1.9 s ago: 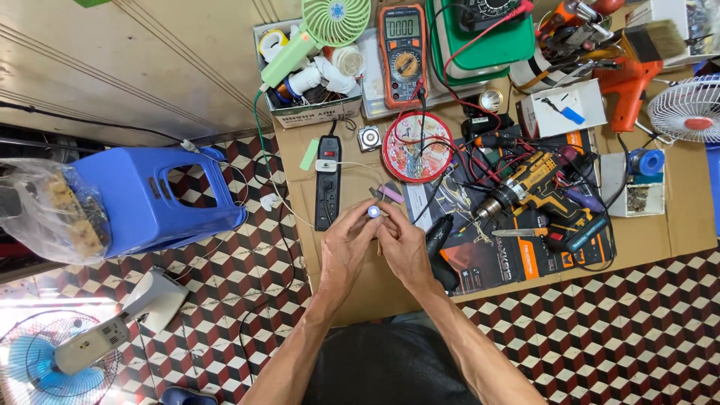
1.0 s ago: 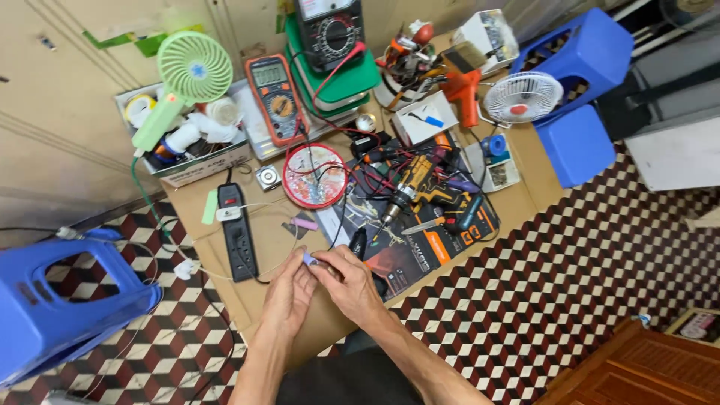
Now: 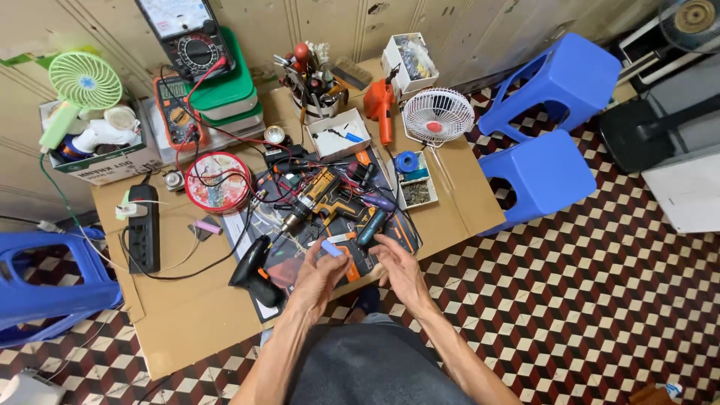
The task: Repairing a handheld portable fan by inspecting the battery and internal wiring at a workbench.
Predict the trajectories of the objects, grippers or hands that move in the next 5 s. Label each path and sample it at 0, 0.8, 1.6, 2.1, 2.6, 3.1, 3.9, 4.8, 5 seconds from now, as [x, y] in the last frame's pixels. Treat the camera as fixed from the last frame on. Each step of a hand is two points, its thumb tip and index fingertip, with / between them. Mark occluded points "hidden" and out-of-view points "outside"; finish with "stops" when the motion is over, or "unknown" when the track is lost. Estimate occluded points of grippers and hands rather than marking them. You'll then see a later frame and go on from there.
green handheld fan: [76, 94] [76, 94] [19, 60] outside outside outside outside outside outside
blue cylindrical battery: [331, 249] [250, 235] [226, 202] stops
blue cylindrical battery: hidden hidden hidden hidden [131, 228] [166, 237] [123, 246] [107, 272] [114, 271]
left hand: [337, 257]/[322, 241] [251, 242]/[227, 218] [123, 120]/[107, 105] [117, 112]/[92, 87] [102, 208]/[149, 201] [134, 220]/[182, 212] [84, 231]/[144, 215] [95, 272]/[120, 248] [108, 273]/[133, 250]
right hand: [382, 253]/[370, 246] [342, 265]/[336, 262] [313, 275]/[313, 271] [271, 266]/[272, 263] [186, 231]/[183, 220] [160, 240]/[158, 218] [195, 240]/[195, 225] [160, 274]/[161, 264] [152, 277]/[150, 266]

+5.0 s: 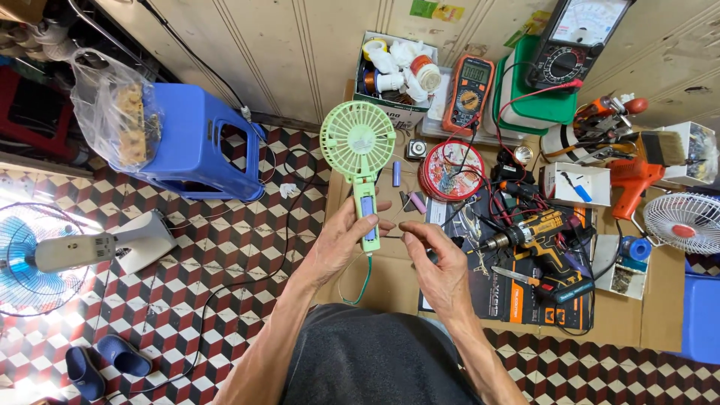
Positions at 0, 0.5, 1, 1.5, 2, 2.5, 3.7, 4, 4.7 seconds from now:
green handheld fan: [361, 166] [378, 174] [390, 178] [450, 209] [438, 205] [452, 214] [392, 196] [377, 195] [363, 181]
blue cylindrical battery: [368, 214] [379, 219] [387, 218] [438, 241] [428, 235] [436, 248] [382, 237] [378, 236] [384, 192]
left hand: [375, 217]/[383, 200] [382, 225]/[386, 200] [390, 225]/[391, 207] [435, 247]/[439, 230] [425, 241]/[430, 235] [433, 254]/[437, 241] [380, 224]/[390, 219] [369, 220]/[372, 210] [352, 201]/[366, 194]
right hand: [407, 239]/[403, 227] [395, 217]/[398, 182] [401, 222]/[409, 187] [450, 248]/[461, 220] [441, 236]/[446, 210] [450, 248]/[456, 223] [392, 234]/[395, 219] [387, 233]/[393, 226] [418, 212]/[425, 204]

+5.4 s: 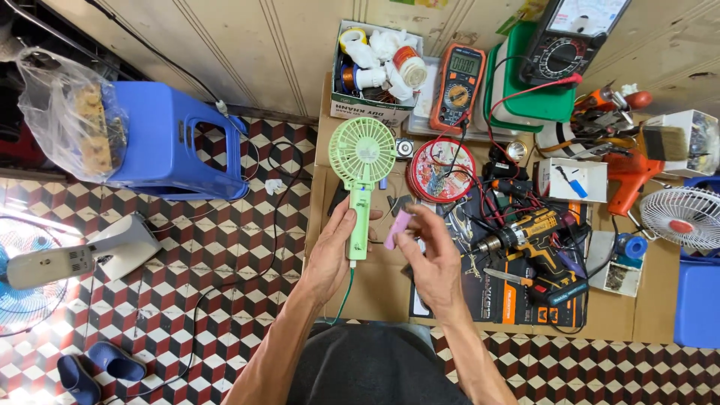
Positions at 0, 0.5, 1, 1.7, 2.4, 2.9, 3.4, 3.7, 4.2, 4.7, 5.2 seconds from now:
green handheld fan: [361, 180] [361, 184] [365, 177] [355, 176] [375, 179] [382, 175] [391, 179] [396, 175] [402, 178] [391, 180] [392, 183]
pink cylindrical battery: [397, 230] [403, 240] [417, 235] [407, 232] [381, 233] [382, 227] [385, 236] [390, 232] [391, 231] [378, 243] [386, 247]
left hand: [350, 212]/[362, 193] [349, 216]/[364, 196] [353, 210]/[370, 194] [341, 206]/[364, 196] [360, 216]/[370, 191] [364, 214]/[375, 192] [377, 217]/[389, 196] [378, 218]/[394, 198] [383, 217]/[395, 194] [381, 216]/[394, 201] [382, 226]/[400, 204]
right hand: [403, 237]/[412, 205] [403, 249]/[423, 214] [434, 238]/[427, 225] [424, 244]/[407, 236] [383, 235]/[392, 208] [374, 231]/[387, 213] [386, 231]/[389, 207] [393, 231]/[404, 215] [394, 233]/[402, 215] [384, 241]/[391, 219] [392, 238]/[387, 232]

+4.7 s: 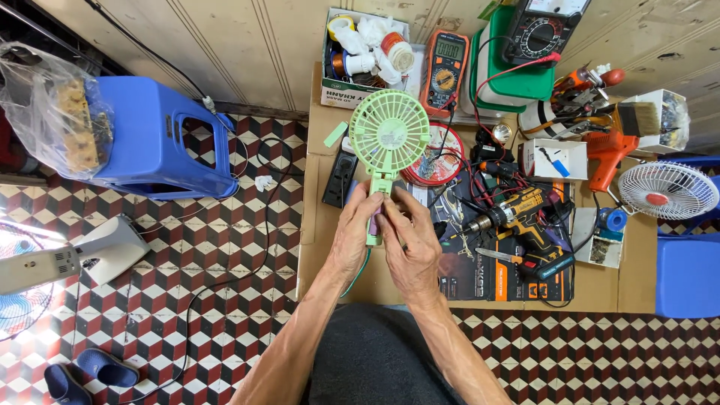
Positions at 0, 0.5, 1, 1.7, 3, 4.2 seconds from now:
green handheld fan: [385, 160] [385, 163] [385, 164] [385, 165] [384, 165] [369, 158]
left hand: [376, 196]/[388, 182] [378, 204]/[394, 184] [379, 207]/[396, 187] [369, 201]/[389, 181] [377, 213]/[384, 191] [371, 188]/[381, 176]
right hand: [380, 220]/[386, 197] [388, 217]/[383, 213] [387, 218]/[382, 211] [385, 220]/[383, 210] [378, 221]/[376, 200] [395, 210]/[387, 193]

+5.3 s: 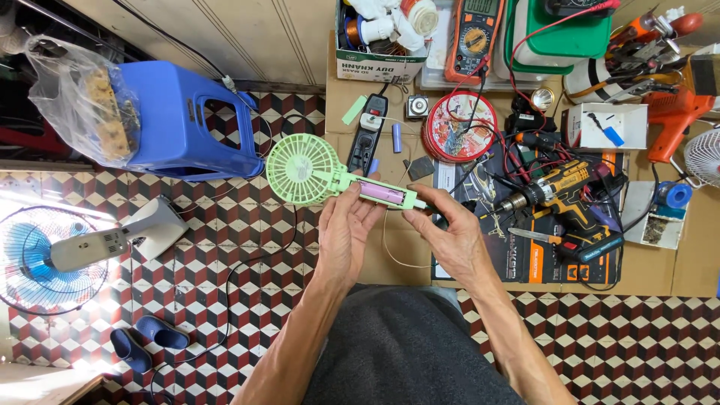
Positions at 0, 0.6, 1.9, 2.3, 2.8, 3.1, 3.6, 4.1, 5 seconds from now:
green handheld fan: [328, 179] [331, 180] [345, 177] [353, 167] [357, 165] [349, 168] [353, 166] [367, 163] [368, 165]
pink cylindrical battery: [382, 194] [383, 194] [383, 202] [380, 205] [379, 205] [382, 213] [378, 219] [388, 216] [388, 218]
left hand: [351, 189]/[358, 173] [353, 189]/[362, 173] [369, 203]/[379, 191] [353, 194]/[373, 178] [357, 195]/[372, 179] [377, 204]/[367, 186] [373, 204]/[370, 176] [379, 205]/[384, 182] [395, 209]/[386, 182]
right hand: [408, 215]/[410, 191] [408, 215]/[412, 190] [391, 215]/[388, 188] [382, 220]/[383, 192] [377, 216]/[380, 191] [372, 225]/[387, 193] [368, 232]/[393, 188] [378, 228]/[405, 188] [382, 228]/[400, 191]

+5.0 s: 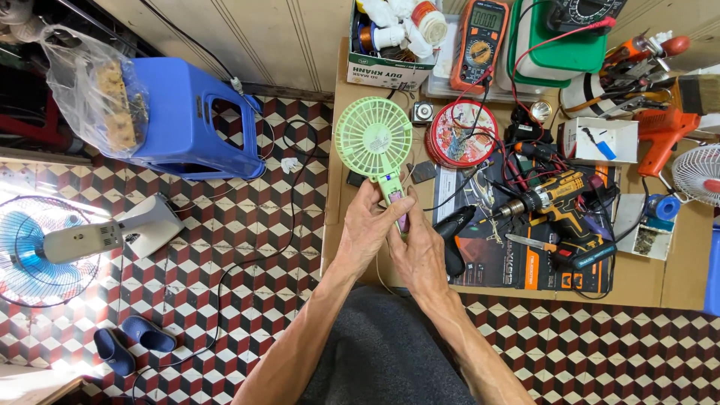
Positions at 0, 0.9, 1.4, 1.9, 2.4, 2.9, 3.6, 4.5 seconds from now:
green handheld fan: [382, 160] [390, 153] [412, 148] [410, 148] [393, 150] [391, 153] [389, 154] [384, 154]
pink cylindrical battery: [399, 211] [411, 199] [414, 199] [417, 200] [421, 201] [419, 207] [413, 208] [400, 210]
left hand: [408, 201]/[399, 176] [393, 197]/[386, 166] [405, 199]/[397, 170] [406, 199]/[399, 169] [398, 202]/[405, 179] [408, 210]/[407, 180] [409, 206]/[412, 186] [395, 200]/[401, 177]
right hand: [392, 221]/[412, 187] [401, 219]/[420, 188] [442, 209]/[424, 195] [440, 209]/[423, 196] [413, 221]/[425, 192] [412, 225]/[428, 200] [408, 226]/[423, 200] [392, 228]/[414, 200]

